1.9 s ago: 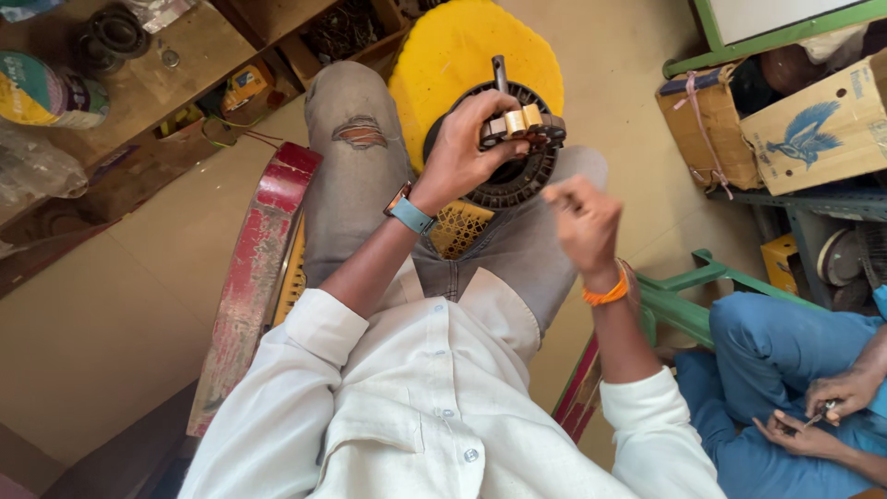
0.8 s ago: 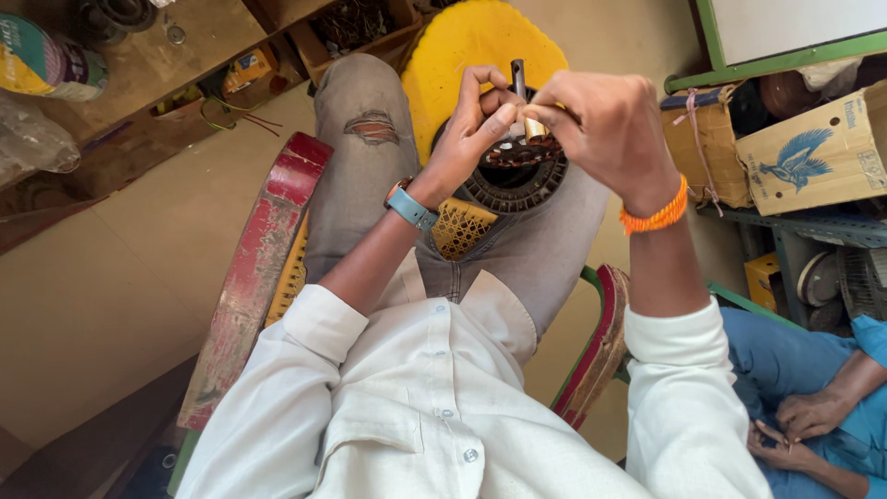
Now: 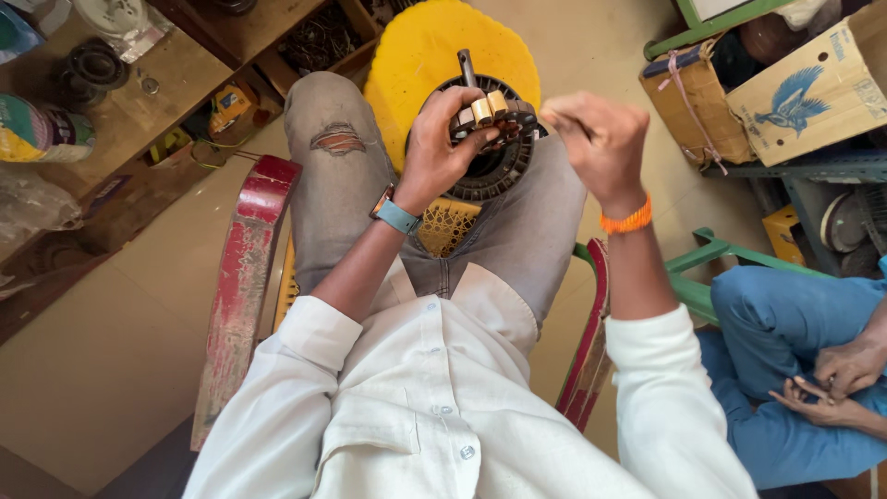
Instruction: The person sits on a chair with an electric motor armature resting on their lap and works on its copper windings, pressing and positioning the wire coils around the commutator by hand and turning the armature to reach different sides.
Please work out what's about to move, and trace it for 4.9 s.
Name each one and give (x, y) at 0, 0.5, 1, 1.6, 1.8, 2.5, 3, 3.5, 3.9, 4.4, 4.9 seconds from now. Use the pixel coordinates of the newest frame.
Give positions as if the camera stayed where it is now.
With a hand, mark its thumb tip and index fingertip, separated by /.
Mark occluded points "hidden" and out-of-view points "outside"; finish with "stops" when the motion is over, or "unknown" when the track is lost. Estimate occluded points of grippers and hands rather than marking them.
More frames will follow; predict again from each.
left hand: (494, 133)/(480, 100) (468, 109)/(456, 87) (478, 109)/(471, 89) (499, 133)/(487, 97) (497, 133)/(486, 101) (459, 88)/(467, 80) (490, 119)/(485, 92) (504, 130)/(491, 100) (508, 137)/(486, 97) (466, 82)/(476, 76) (493, 95)/(498, 97)
right hand: (551, 109)/(553, 110) (488, 66)/(489, 62) (496, 107)/(512, 108) (567, 119)/(567, 123) (529, 72)/(532, 74) (484, 75)/(490, 68) (499, 172)/(501, 168) (537, 96)/(543, 96) (501, 74)/(510, 67) (490, 81)/(504, 71) (506, 178)/(513, 182)

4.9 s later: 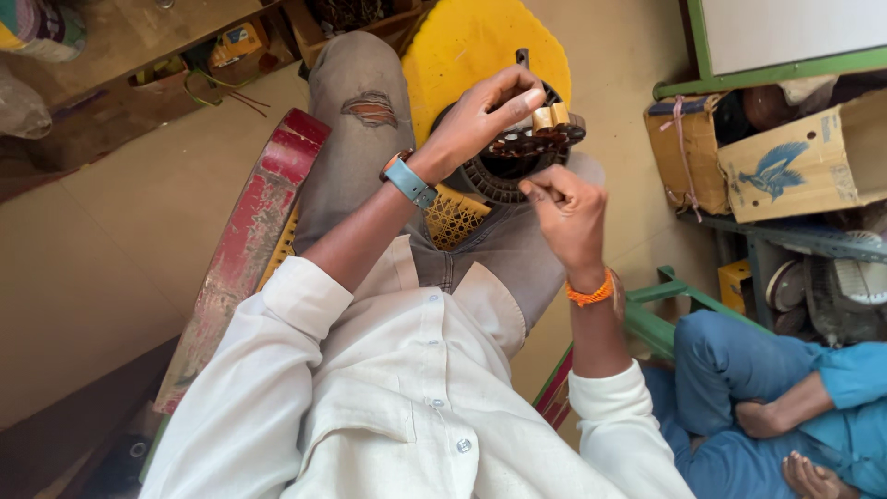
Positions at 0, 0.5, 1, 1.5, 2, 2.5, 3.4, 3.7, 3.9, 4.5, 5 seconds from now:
left hand: (538, 99)/(538, 102) (535, 138)/(538, 71) (539, 142)/(537, 66) (523, 82)/(516, 31) (534, 95)/(544, 73) (540, 139)/(543, 95) (538, 143)/(537, 107) (512, 88)/(505, 87) (511, 77)/(513, 77) (544, 141)/(539, 105) (540, 139)/(536, 101)
right hand: (527, 184)/(533, 189) (599, 134)/(602, 144) (563, 67)/(570, 69) (548, 77)/(550, 75) (555, 141)/(562, 146) (520, 192)/(528, 198) (560, 69)/(566, 71) (532, 66)/(532, 64) (533, 68)/(536, 71) (527, 177)/(533, 177) (592, 108)/(594, 108)

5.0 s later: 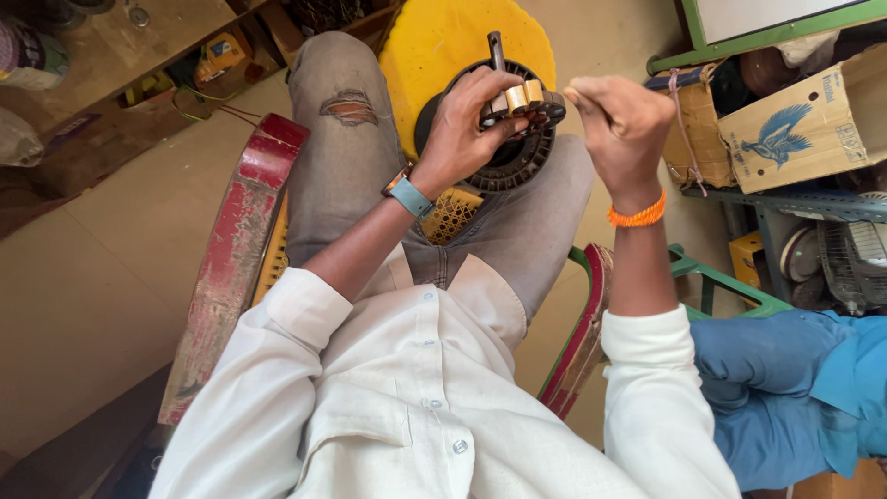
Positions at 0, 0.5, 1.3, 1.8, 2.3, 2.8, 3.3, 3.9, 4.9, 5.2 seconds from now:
motor armature with shaft and copper windings: (521, 103) (525, 109) (514, 122) (521, 110) (520, 108) (520, 119) (515, 122) (522, 107) (524, 110) (521, 116)
left hand: (525, 125)/(517, 86) (528, 110)/(499, 83) (482, 68)/(503, 85) (524, 133)/(514, 81) (522, 130)/(516, 89) (476, 53)/(487, 77) (485, 71)/(503, 67) (527, 129)/(509, 49) (521, 115)/(493, 85) (492, 58)/(484, 58)
right hand: (574, 89)/(575, 88) (526, 69)/(529, 62) (542, 100)/(545, 100) (555, 168)/(556, 172) (552, 66)/(553, 70) (506, 59)/(509, 55) (522, 83)/(533, 80) (541, 173)/(547, 176) (518, 70)/(522, 64) (511, 54)/(518, 50)

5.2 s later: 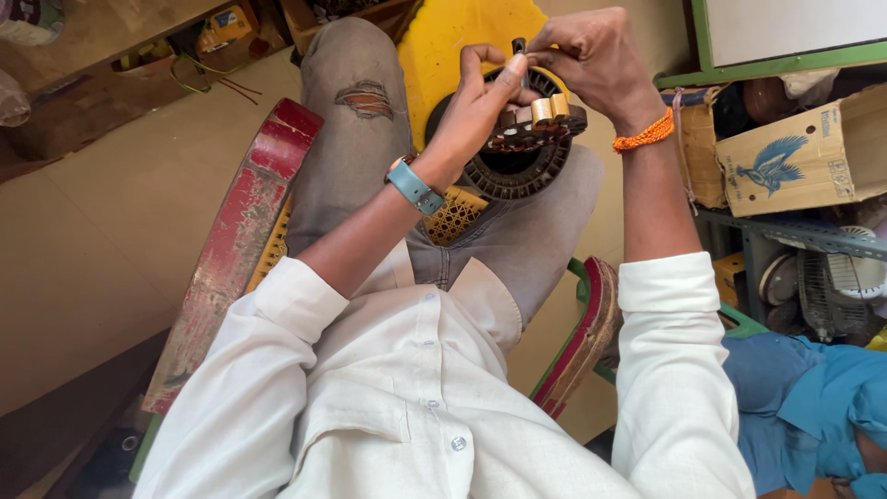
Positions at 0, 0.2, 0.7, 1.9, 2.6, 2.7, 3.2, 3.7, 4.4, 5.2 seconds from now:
left hand: (513, 60)/(502, 58) (495, 51)/(506, 44) (514, 69)/(530, 71) (535, 141)/(532, 104) (523, 91)/(514, 67) (524, 92)/(520, 67) (543, 137)/(535, 73) (537, 132)/(532, 95) (489, 44)/(501, 72) (512, 94)/(518, 85)
right hand: (531, 58)/(538, 54) (518, 63)/(528, 59) (544, 117)/(560, 119) (565, 73)/(571, 76) (547, 88)/(553, 83) (544, 103)/(552, 102) (547, 181)/(548, 181) (576, 86)/(582, 90) (531, 57)/(534, 54) (541, 154)/(546, 157)

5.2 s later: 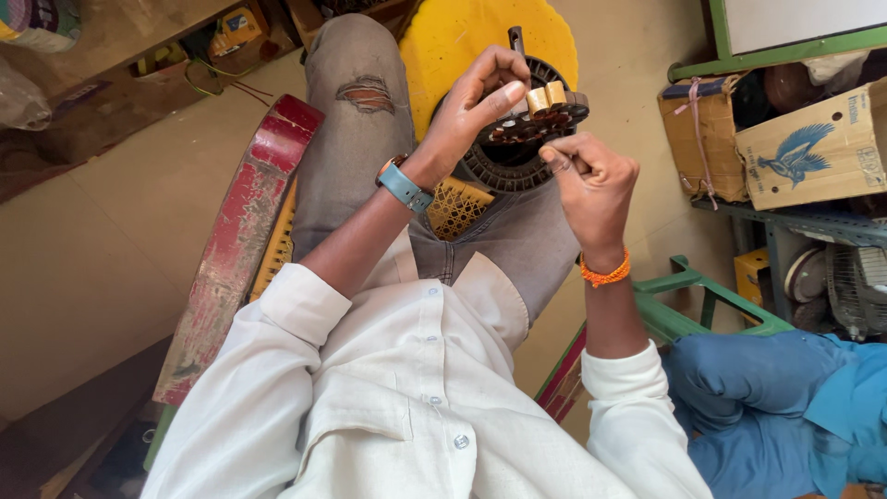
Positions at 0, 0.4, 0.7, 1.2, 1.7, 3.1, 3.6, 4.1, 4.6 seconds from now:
left hand: (516, 86)/(523, 77) (504, 97)/(508, 81) (524, 120)/(516, 95) (519, 128)/(517, 91) (524, 117)/(516, 90) (525, 128)/(518, 95) (525, 135)/(525, 102) (522, 137)/(517, 102) (489, 54)/(502, 51)
right hand: (547, 147)/(552, 150) (540, 163)/(544, 169) (544, 149)/(546, 155) (532, 167)/(534, 171) (561, 170)/(549, 173) (553, 61)/(549, 52) (519, 57)/(515, 53) (528, 37)/(522, 36) (499, 22)/(491, 24)

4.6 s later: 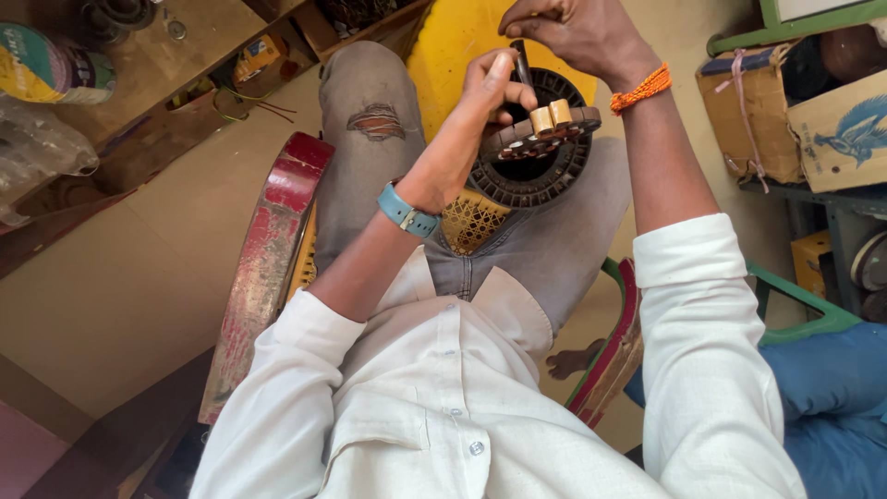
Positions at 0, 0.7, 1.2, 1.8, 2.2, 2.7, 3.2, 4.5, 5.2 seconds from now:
motor armature with shaft and copper windings: (543, 126) (545, 116) (554, 105) (550, 105) (552, 116) (542, 118) (536, 95) (509, 80) (502, 74)
left hand: (497, 61)/(513, 53) (522, 76)/(525, 76) (558, 128)/(542, 76) (549, 126)/(543, 89) (523, 92)/(515, 65) (530, 81)/(522, 52) (548, 111)/(530, 51) (534, 59)/(516, 15) (542, 40)/outside
right hand: (509, 24)/(500, 25) (561, 69)/(559, 67) (571, 195)/(565, 186) (613, 64)/(612, 60) (556, 34)/(545, 27) (552, 91)/(551, 85) (541, 169)/(541, 166) (518, 163)/(513, 150) (516, 154)/(517, 140)

